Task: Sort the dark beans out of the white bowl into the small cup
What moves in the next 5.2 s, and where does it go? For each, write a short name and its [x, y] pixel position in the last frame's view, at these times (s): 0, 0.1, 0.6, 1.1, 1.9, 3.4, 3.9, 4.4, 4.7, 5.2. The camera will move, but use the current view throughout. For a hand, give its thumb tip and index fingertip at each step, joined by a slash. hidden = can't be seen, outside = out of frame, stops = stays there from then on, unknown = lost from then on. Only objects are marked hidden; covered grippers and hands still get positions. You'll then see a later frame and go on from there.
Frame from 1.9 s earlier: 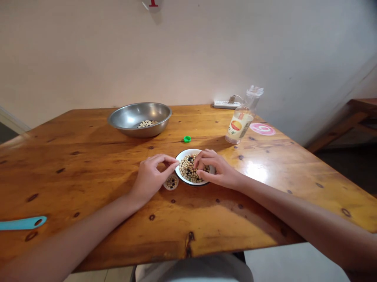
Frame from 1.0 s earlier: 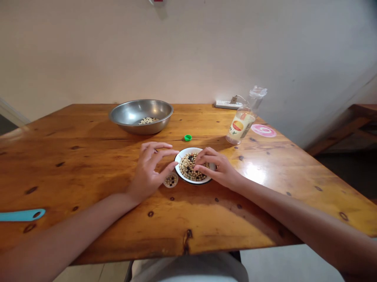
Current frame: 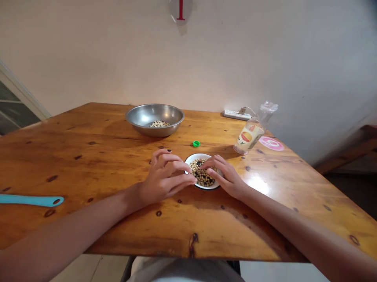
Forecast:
left hand: [191, 180]/[194, 180] [190, 177]/[193, 178] [190, 173]/[190, 174] [179, 181]/[179, 183] [178, 177]/[178, 181] [198, 165]/[193, 162] [197, 167]/[190, 166] stops
right hand: [207, 171]/[201, 172] [207, 170]/[201, 172] [206, 177]/[203, 180] [206, 172]/[206, 177] [205, 172]/[206, 177] [210, 168]/[215, 177] stops

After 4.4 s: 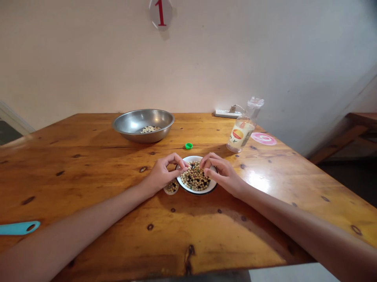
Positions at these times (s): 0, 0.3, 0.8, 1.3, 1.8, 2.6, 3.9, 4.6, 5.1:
left hand: [189, 169]/[183, 169] [189, 169]/[182, 169] [189, 170]/[183, 170] [188, 169]/[186, 168] [190, 173]/[190, 171] [189, 175]/[197, 173] [169, 181]/[168, 184] [168, 182]/[168, 186] [183, 175]/[181, 174]
right hand: [203, 169]/[208, 178] [203, 168]/[209, 178] [203, 168]/[208, 177] [203, 168]/[206, 177] [197, 175]/[196, 178] [197, 177]/[195, 181] [204, 169]/[207, 177] [203, 169]/[207, 177] [201, 172]/[206, 180]

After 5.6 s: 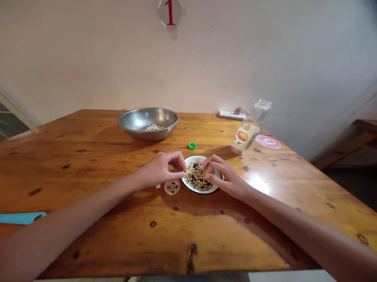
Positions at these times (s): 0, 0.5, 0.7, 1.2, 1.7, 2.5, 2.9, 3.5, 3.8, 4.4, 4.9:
left hand: [188, 175]/[185, 172] [187, 176]/[186, 175] [187, 175]/[187, 175] [189, 175]/[189, 176] [187, 173]/[185, 175] [188, 172]/[187, 173] [182, 163]/[180, 164] [173, 188]/[176, 198] [172, 186]/[172, 193] stops
right hand: [205, 174]/[209, 181] [205, 176]/[208, 183] [204, 176]/[206, 183] [202, 177]/[196, 178] [203, 179]/[197, 182] [201, 178]/[199, 182] [208, 166]/[204, 176] stops

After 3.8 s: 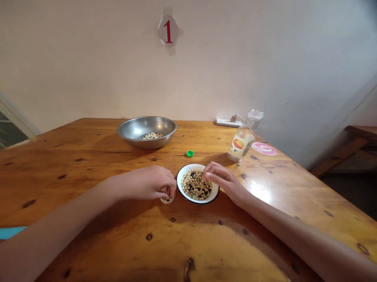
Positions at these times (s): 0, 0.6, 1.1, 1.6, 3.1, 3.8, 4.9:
left hand: [169, 196]/[169, 203] [170, 194]/[167, 202] [168, 194]/[167, 203] [164, 194]/[166, 200] [184, 178]/[183, 177] [184, 178]/[183, 177] [186, 187]/[185, 188]
right hand: [206, 174]/[204, 185] [205, 175]/[204, 186] [205, 176]/[203, 186] [203, 176]/[202, 187] [204, 178]/[207, 189] [202, 182]/[203, 191] [199, 192]/[190, 184]

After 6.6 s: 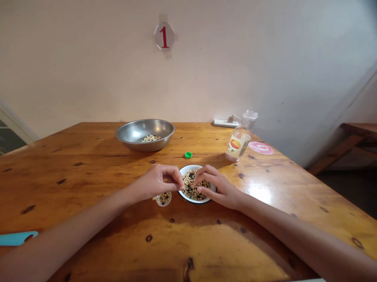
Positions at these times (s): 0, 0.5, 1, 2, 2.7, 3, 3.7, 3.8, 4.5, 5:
left hand: [184, 189]/[182, 188] [184, 184]/[180, 180] [185, 181]/[179, 176] [185, 182]/[183, 178] [188, 186]/[186, 178] [188, 188]/[188, 171] [186, 188]/[188, 168] [187, 187]/[188, 168] [177, 181]/[173, 178] [163, 195]/[164, 201]
right hand: [198, 188]/[195, 187] [199, 186]/[204, 193] [200, 187]/[204, 193] [199, 187]/[203, 192] [198, 192]/[189, 186] [198, 192]/[192, 189] [200, 188]/[200, 193] [201, 185]/[203, 193] [202, 182]/[207, 191] [202, 183]/[206, 192]

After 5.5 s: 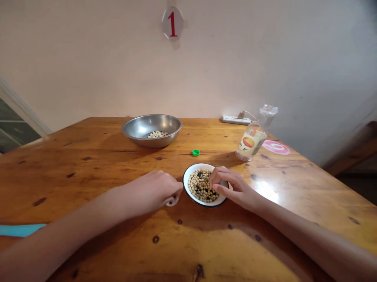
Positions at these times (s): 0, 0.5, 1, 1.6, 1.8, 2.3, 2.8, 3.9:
left hand: [171, 196]/[171, 204] [173, 196]/[171, 205] [174, 196]/[172, 205] [190, 179]/[188, 176] [191, 181]/[189, 175] [193, 183]/[189, 174] [194, 185]/[190, 179] [193, 189]/[196, 185]
right hand: [213, 185]/[217, 194] [212, 186]/[216, 193] [211, 186]/[216, 193] [213, 183]/[218, 192] [214, 181]/[218, 191] [214, 183]/[218, 192] [211, 184]/[215, 192] [205, 199]/[194, 193]

